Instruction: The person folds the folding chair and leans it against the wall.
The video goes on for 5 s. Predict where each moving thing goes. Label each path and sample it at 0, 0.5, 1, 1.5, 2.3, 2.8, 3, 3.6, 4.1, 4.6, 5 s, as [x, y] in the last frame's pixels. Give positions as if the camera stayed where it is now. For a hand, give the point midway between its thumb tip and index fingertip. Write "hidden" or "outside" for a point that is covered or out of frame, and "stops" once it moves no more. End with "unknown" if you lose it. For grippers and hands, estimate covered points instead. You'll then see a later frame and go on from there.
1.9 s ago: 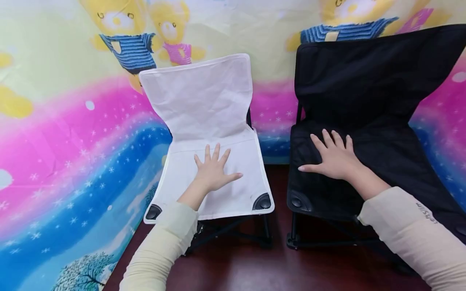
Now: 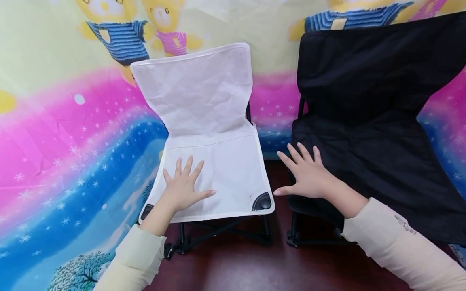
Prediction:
right hand: [279, 171] [270, 185] [261, 197] unknown

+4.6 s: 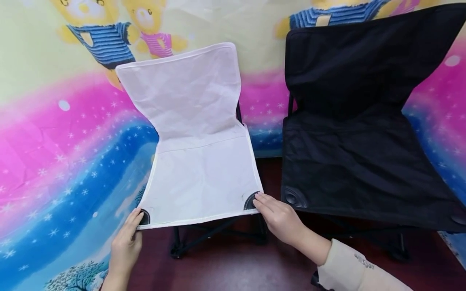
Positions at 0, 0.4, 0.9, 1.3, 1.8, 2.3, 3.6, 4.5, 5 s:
left hand: [140, 219] [140, 216] [143, 209] [144, 204] [148, 199] [151, 195] [158, 183] [163, 177] [164, 176]
right hand: [260, 205] [253, 203] [252, 198] [250, 195] [248, 191] [245, 189] [240, 180] [239, 174] [238, 174]

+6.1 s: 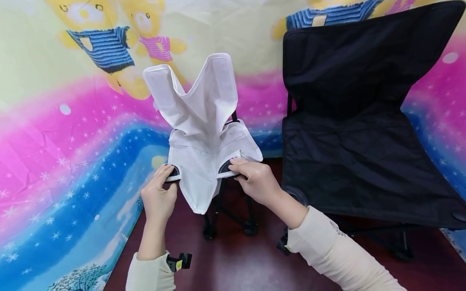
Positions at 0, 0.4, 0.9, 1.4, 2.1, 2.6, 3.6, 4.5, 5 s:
left hand: [173, 172] [177, 170] [183, 168] [188, 166] unknown
right hand: [234, 170] [233, 169] [230, 167] [229, 166] [228, 164] [228, 164] [226, 162] [225, 167] [226, 166]

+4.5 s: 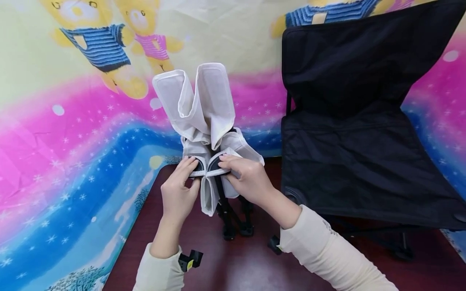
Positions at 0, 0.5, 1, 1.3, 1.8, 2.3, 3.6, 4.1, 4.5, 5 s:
left hand: [198, 167] [198, 167] [191, 169] [185, 173] [190, 188] [203, 197] [218, 214] [223, 216] [224, 212] [224, 208]
right hand: [223, 169] [225, 168] [232, 166] [236, 173] [237, 188] [239, 197] [253, 206] [251, 208] [249, 208] [248, 205]

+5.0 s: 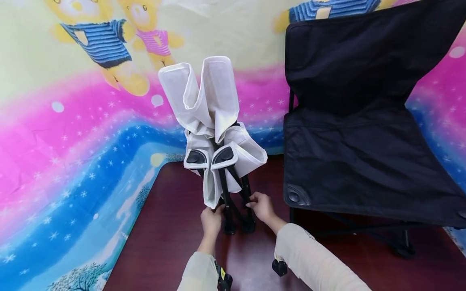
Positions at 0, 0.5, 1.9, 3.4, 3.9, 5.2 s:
white folding chair: [215, 142] [216, 137] [216, 131] [213, 124] stops
left hand: [225, 206] [226, 201] [226, 191] [224, 180] stops
right hand: [250, 203] [251, 196] [249, 186] [247, 179] [246, 176] [239, 182]

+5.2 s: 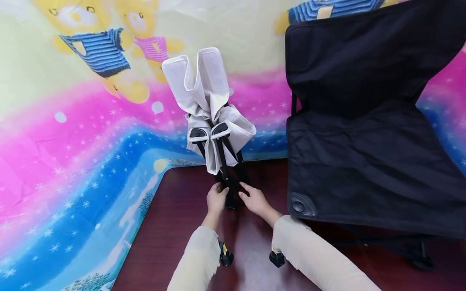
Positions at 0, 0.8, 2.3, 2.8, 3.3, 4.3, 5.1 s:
left hand: [227, 185] [227, 193] [248, 191] [262, 195] [280, 200] [307, 212] [313, 218]
right hand: [242, 187] [240, 197] [254, 195] [278, 195] [305, 196] [352, 209] [403, 216]

